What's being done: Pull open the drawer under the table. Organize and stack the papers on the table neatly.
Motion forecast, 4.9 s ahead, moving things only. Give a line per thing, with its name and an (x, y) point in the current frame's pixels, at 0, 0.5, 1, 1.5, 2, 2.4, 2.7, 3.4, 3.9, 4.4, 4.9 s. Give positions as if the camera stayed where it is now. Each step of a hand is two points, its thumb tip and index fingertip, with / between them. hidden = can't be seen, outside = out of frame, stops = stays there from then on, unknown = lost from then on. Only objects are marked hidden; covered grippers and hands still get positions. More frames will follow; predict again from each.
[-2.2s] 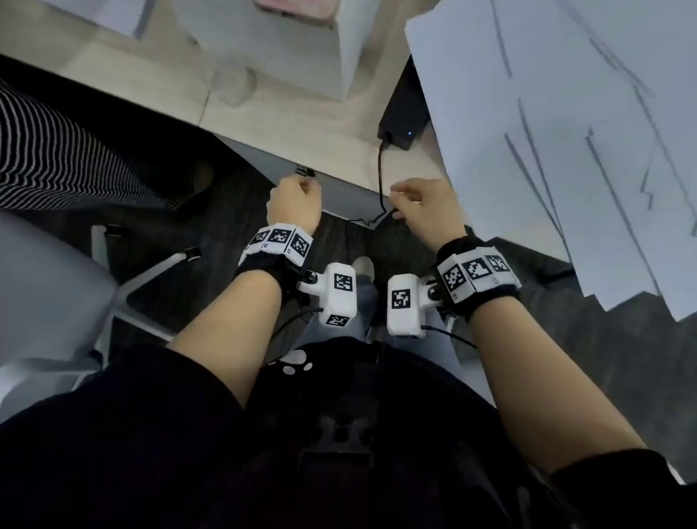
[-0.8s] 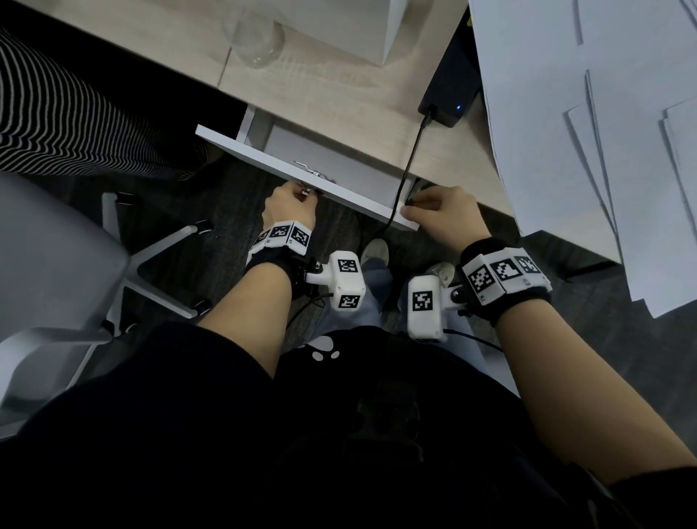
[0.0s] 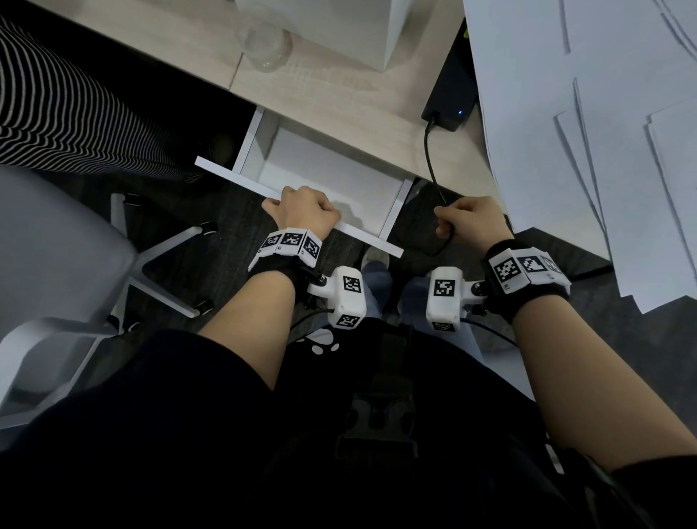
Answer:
white drawer: (316, 185) (309, 208) (294, 176) stops
black power adapter cable: (438, 188) (437, 187) (430, 184) (413, 171) (397, 159) stops
left hand: (333, 207)/(333, 213) (315, 251)/(309, 247) (333, 228)/(337, 225) (457, 156)/(464, 155) (586, 132)/(568, 106) (640, 53)/(624, 21) outside outside outside outside outside
right hand: (437, 209)/(439, 223) (440, 211)/(438, 215) (439, 208)/(435, 210) (526, 181)/(519, 182) outside outside outside outside outside outside outside

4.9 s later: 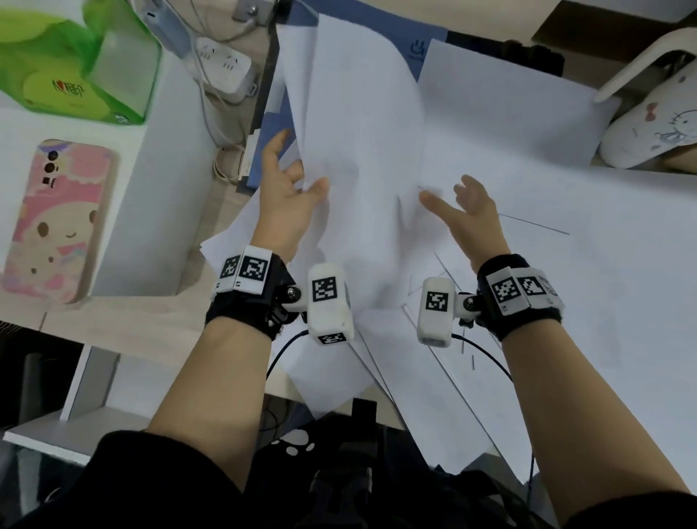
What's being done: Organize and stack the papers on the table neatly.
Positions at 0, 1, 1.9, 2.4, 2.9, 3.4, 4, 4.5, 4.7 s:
stack of white paper sheets: (359, 164) (470, 235) (458, 266) (446, 262) (494, 231) (522, 211) (517, 165) (512, 64) (532, 48)
left hand: (327, 183)/(296, 137) (393, 213)/(405, 182) (313, 210)/(254, 177) (289, 202)/(272, 186) (332, 141)/(332, 129) (394, 65)/(396, 61) (467, 79)/(477, 65) (336, 64)/(325, 60) (379, 140)/(326, 88)
right hand: (423, 192)/(462, 177) (512, 258)/(505, 250) (493, 286)/(491, 279) (487, 283)/(483, 275) (513, 280)/(515, 273) (549, 266)/(538, 269) (523, 179)/(555, 164) (548, 138)/(580, 122) (571, 125)/(597, 106)

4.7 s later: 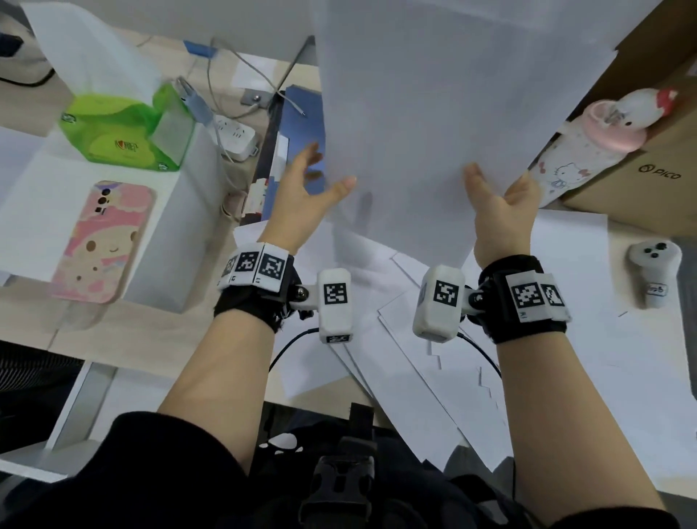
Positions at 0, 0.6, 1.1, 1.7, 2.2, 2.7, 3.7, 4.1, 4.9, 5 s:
stack of white paper sheets: (446, 125) (460, 207) (478, 233) (499, 225) (497, 231) (434, 270) (407, 336) (412, 337) (409, 290) (397, 288)
bunch of white paper sheets: hidden (340, 280) (340, 280) (340, 280) (340, 280) (340, 280) (317, 294) (321, 287) (329, 225) (340, 224)
left hand: (352, 177)/(316, 147) (405, 197)/(376, 158) (429, 210)/(416, 185) (435, 197)/(437, 183) (416, 216)/(417, 227) (361, 274)/(351, 262) (337, 330)/(332, 326) (343, 323)/(334, 317) (322, 279)/(311, 262) (324, 285)/(328, 273)
right hand: (467, 166)/(477, 155) (489, 244)/(493, 233) (510, 263)/(521, 248) (522, 250)/(541, 242) (499, 267)/(520, 250) (460, 283)/(463, 286) (441, 349)/(442, 353) (440, 351)/(440, 354) (435, 304)/(433, 308) (430, 301)/(424, 301)

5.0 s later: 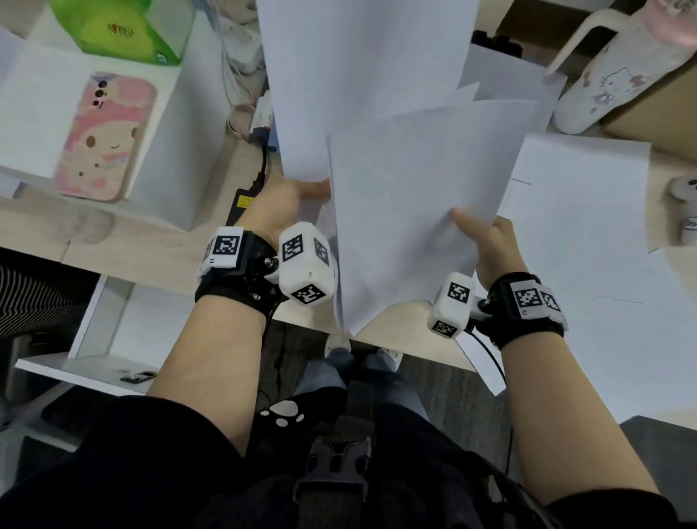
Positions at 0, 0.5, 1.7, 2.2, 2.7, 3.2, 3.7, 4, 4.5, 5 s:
stack of white paper sheets: (414, 202) (409, 205) (389, 228) (400, 224) (478, 97) (467, 145) (481, 149) (467, 172) (497, 168) (521, 208)
bunch of white paper sheets: (359, 76) (349, 55) hidden hidden hidden hidden hidden hidden hidden hidden
left hand: (337, 187)/(341, 178) (340, 167)/(335, 157) (354, 251)/(347, 235) (349, 223)/(346, 200) (379, 135)/(376, 111) (421, 120)/(404, 87) (446, 81)/(393, 76) (409, 166)/(399, 149) (433, 178)/(436, 167) (452, 186)/(446, 177)
right hand: (449, 213)/(442, 217) (439, 211)/(447, 198) (438, 225)/(437, 236) (437, 230)/(447, 235) (490, 170)/(495, 159) (501, 174)/(524, 147) (507, 179)/(533, 158) (489, 213)/(507, 190) (511, 211)/(534, 190) (534, 225)/(537, 222)

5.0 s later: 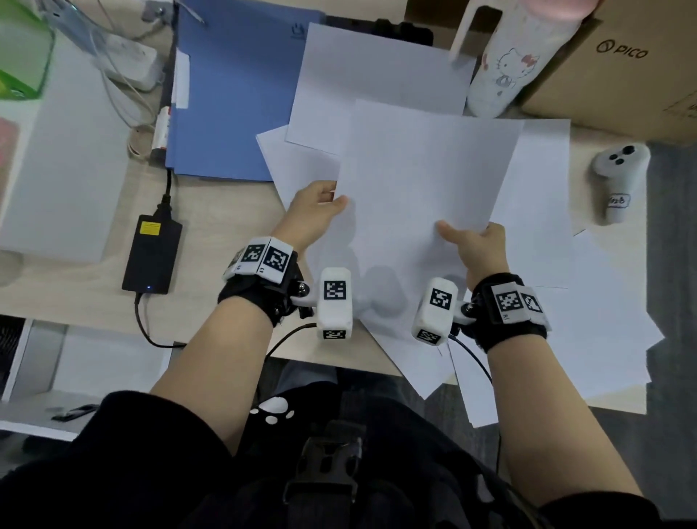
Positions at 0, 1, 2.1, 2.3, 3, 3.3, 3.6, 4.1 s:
stack of white paper sheets: (419, 207) (416, 221) (420, 243) (412, 239) (382, 222) (377, 222) (379, 224) (378, 213)
few white paper sheets: hidden hidden (318, 162) (318, 162) (318, 162) (311, 166) (320, 160) (274, 102)
left hand: (344, 193)/(342, 182) (309, 102)/(310, 106) (334, 277)/(330, 290) (284, 227)/(280, 226) (304, 251)/(302, 240) (294, 208)/(281, 202) (303, 188)/(302, 180) (210, 119)/(216, 109)
right hand: (434, 224)/(441, 219) (435, 227)/(444, 228) (440, 246)/(450, 244) (427, 245)/(437, 245) (414, 222)/(416, 225) (411, 222)/(411, 233) (413, 227)/(416, 226) (415, 230)/(419, 220)

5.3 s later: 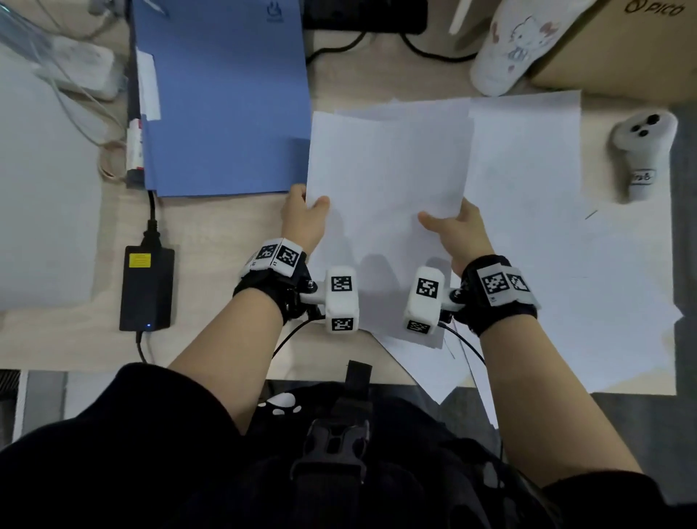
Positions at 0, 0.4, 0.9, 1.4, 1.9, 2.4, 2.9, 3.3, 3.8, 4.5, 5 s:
stack of white paper sheets: (387, 213) (380, 134) (405, 178) (381, 207) (366, 206) (357, 187) (397, 208) (462, 266) (483, 274) (482, 269) (477, 260)
loose white paper sheets: hidden (398, 363) (398, 363) (398, 363) (398, 363) (398, 363) (398, 363) (354, 287) (386, 284) (363, 284) (339, 287)
left hand: (331, 196)/(324, 197) (279, 148)/(283, 167) (297, 170)/(301, 174) (278, 187)/(271, 171) (303, 211)/(297, 190) (294, 221)/(292, 207) (319, 203)/(325, 214) (340, 278)/(313, 274) (378, 279)/(368, 276) (336, 271)/(321, 258) (366, 228)/(312, 225)
right hand: (419, 215)/(424, 198) (429, 178)/(428, 164) (437, 201)/(448, 179) (416, 227)/(434, 200) (400, 245)/(415, 217) (388, 226)/(396, 213) (424, 238)/(436, 243) (494, 271)/(500, 269) (510, 275)/(522, 270) (510, 266)/(518, 260) (504, 262)/(511, 257)

